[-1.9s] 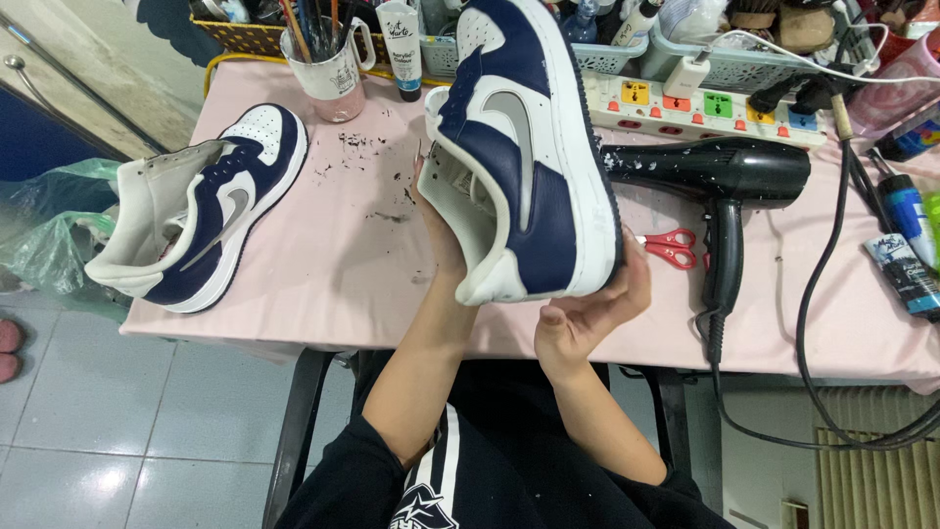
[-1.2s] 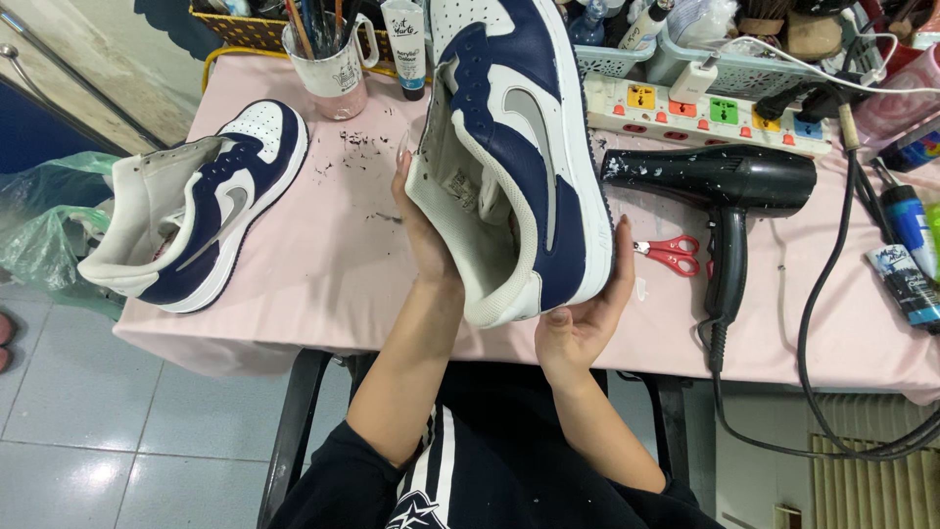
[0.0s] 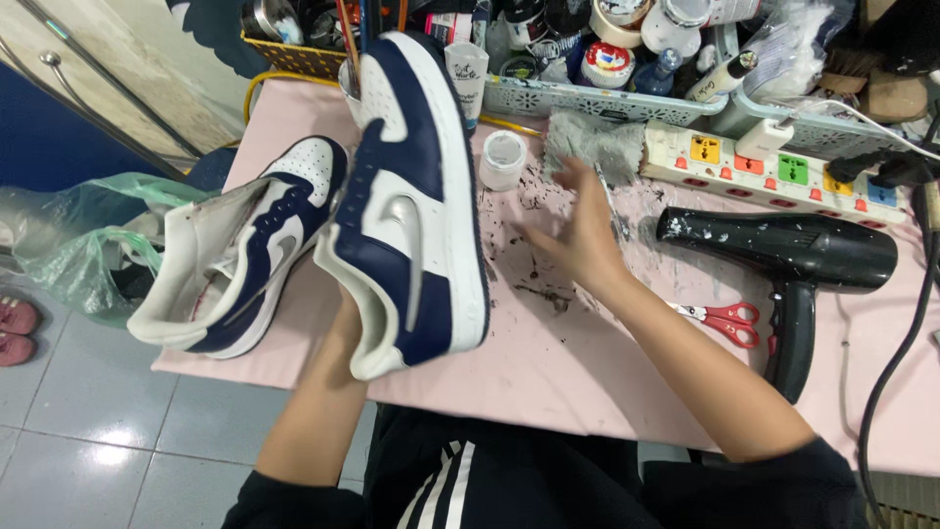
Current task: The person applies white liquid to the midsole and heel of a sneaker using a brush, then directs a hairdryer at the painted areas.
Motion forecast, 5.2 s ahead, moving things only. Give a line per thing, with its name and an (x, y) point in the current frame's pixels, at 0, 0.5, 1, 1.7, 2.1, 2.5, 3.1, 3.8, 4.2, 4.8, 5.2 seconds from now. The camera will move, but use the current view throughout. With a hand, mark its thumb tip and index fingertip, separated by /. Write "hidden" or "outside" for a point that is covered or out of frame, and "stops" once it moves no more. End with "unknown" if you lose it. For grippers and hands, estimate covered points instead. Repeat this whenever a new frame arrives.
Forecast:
navy and white sneaker: (408, 213) (439, 228) (483, 182) (533, 185) (539, 181) (538, 183) hidden hidden hidden hidden hidden
small white paint jar: (502, 159) (559, 208) (591, 252) stops
thin clear-handled paintbrush: (614, 215) (614, 215) (614, 215) (755, 204) (759, 238) (661, 250) (748, 240) (671, 244) (656, 219) (631, 225) (637, 222)
left hand: (376, 203)/(430, 191) (411, 209)/(456, 200) (447, 148)/(484, 141) (465, 189)/(515, 169) (506, 214)/(491, 140) (506, 230)/(490, 145) unknown
right hand: (525, 228)/(567, 156) (551, 233)/(605, 152) (635, 238)/(646, 207) (739, 248)/(741, 197) (715, 244)/(703, 234) (615, 260)/(635, 249) (751, 240)/(760, 248) (730, 245)/(748, 248) (639, 232)/(652, 231) (609, 238)/(629, 237) (615, 233)/(634, 232)

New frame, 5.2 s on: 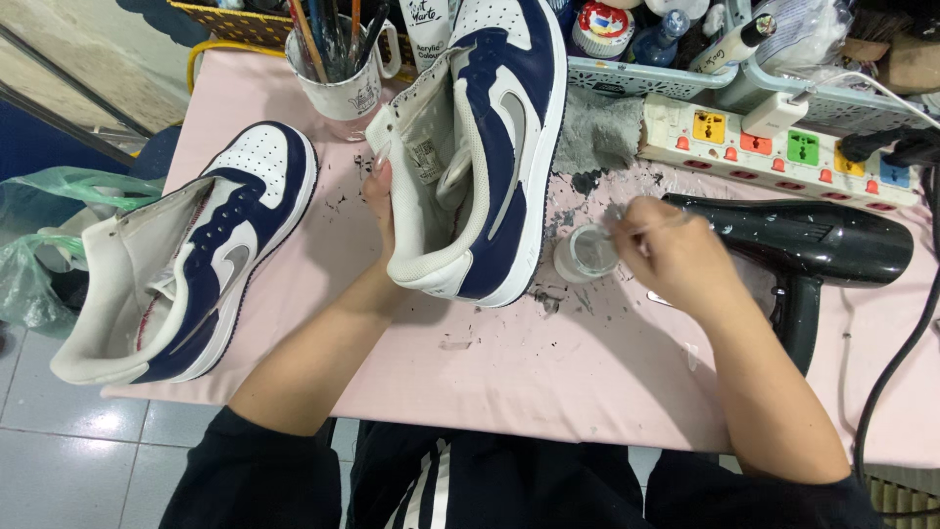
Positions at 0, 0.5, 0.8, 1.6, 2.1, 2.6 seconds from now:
thin clear-handled paintbrush: (646, 229) (754, 197) (723, 276) (690, 295) (703, 289) (688, 291)
right hand: (615, 229)/(638, 228) (754, 161)/(758, 211) (774, 244)/(779, 254) (692, 264)/(712, 273) (713, 252)/(730, 267) (681, 257)/(701, 269)

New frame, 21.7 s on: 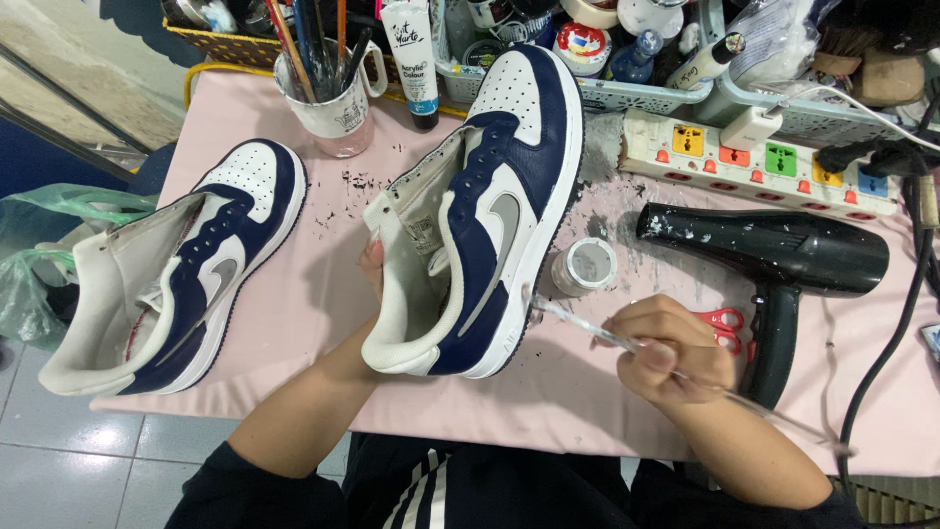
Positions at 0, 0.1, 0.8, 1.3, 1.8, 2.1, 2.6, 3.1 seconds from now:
small white paint jar: (585, 267) (585, 267) (585, 267) (585, 267) (585, 267) (585, 267) (616, 226) (618, 197)
thin clear-handled paintbrush: (687, 376) (701, 366) (685, 377) (733, 353) (720, 344) (754, 344) (640, 197) (616, 149)
right hand: (667, 333)/(671, 344) (687, 322)/(688, 337) (663, 341)/(671, 350) (707, 320)/(701, 322) (691, 317)/(696, 329) (748, 314)/(736, 327) (628, 198)/(662, 203) (753, 185)/(791, 207)

